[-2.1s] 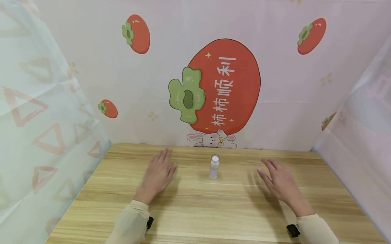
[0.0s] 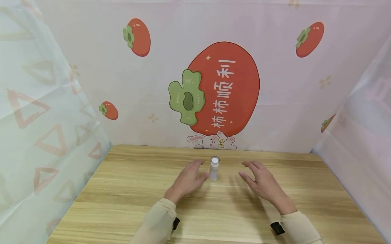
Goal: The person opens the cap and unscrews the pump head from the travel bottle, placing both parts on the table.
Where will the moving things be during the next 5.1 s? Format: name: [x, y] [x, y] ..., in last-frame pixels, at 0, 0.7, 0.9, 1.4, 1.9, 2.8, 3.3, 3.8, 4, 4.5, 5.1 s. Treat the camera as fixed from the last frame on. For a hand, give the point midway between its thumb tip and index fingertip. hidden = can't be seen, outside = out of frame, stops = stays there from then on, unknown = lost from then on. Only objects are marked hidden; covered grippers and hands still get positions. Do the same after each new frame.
clear plastic cap: [215, 162] [215, 162] [215, 162] [215, 162] [215, 162] [219, 164] [222, 167] [225, 173] stops
white pump head: [214, 165] [214, 165] [214, 165] [215, 165] [215, 165] [217, 166] [220, 169] [223, 173] stops
left hand: [204, 167] [208, 170] [210, 170] [212, 171] [212, 172] [213, 173] [211, 175] [211, 178] [211, 179] [211, 181] [213, 182]
right hand: [238, 170] [234, 169] [233, 169] [231, 170] [230, 170] [228, 169] [226, 170] [222, 171] [221, 173] [221, 176] [222, 176]

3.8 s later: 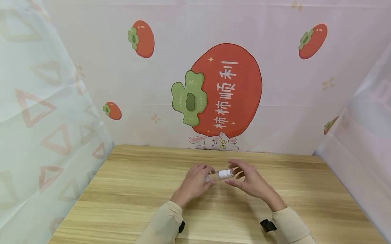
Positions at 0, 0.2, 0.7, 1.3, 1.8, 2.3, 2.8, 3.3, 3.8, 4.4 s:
right hand: [224, 172] [223, 173] [223, 177] [224, 177] [223, 178] [224, 179] [223, 180] stops

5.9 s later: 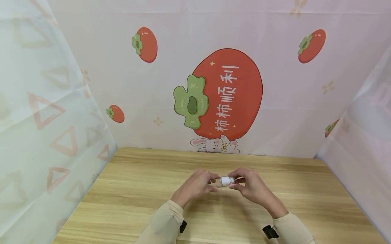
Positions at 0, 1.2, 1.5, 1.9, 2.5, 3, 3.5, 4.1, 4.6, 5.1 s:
clear plastic cap: [229, 181] [237, 175] [240, 176] [237, 175] stops
right hand: [226, 183] [235, 177] [235, 177] [232, 175] [231, 174] [229, 175] [229, 174] [228, 173] [233, 172] [236, 176]

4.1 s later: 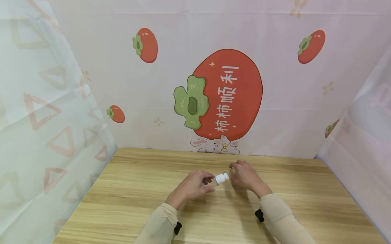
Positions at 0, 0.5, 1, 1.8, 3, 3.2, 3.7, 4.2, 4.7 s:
white pump head: [221, 178] [221, 179] [224, 179] [230, 182] stops
right hand: [228, 174] [233, 172] [236, 176] [222, 186] stops

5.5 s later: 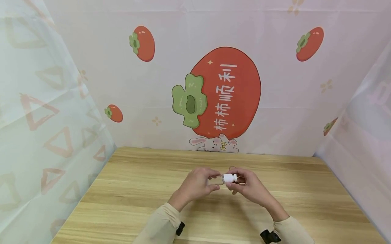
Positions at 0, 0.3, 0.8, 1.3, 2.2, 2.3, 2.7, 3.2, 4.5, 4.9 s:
clear travel bottle: [215, 180] [216, 181] [215, 182] [216, 182] [209, 180] [209, 179] [209, 179] [210, 179] [207, 179] [203, 177]
white pump head: [230, 178] [231, 179] [231, 179] [231, 181] [232, 183] [231, 184] [230, 185] stops
left hand: [218, 183] [219, 184] [218, 186] [218, 186] [210, 183] [210, 182] [210, 182] [210, 182] [208, 182] [204, 179]

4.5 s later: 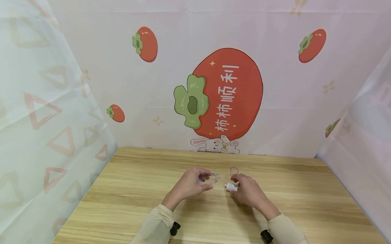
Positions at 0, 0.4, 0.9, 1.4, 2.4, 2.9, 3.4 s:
clear travel bottle: [208, 180] [204, 177] [198, 173] [200, 171] [202, 173] stops
left hand: [210, 182] [206, 179] [201, 175] [200, 171] stops
right hand: [228, 187] [231, 186] [237, 184] [239, 184] [238, 187] stops

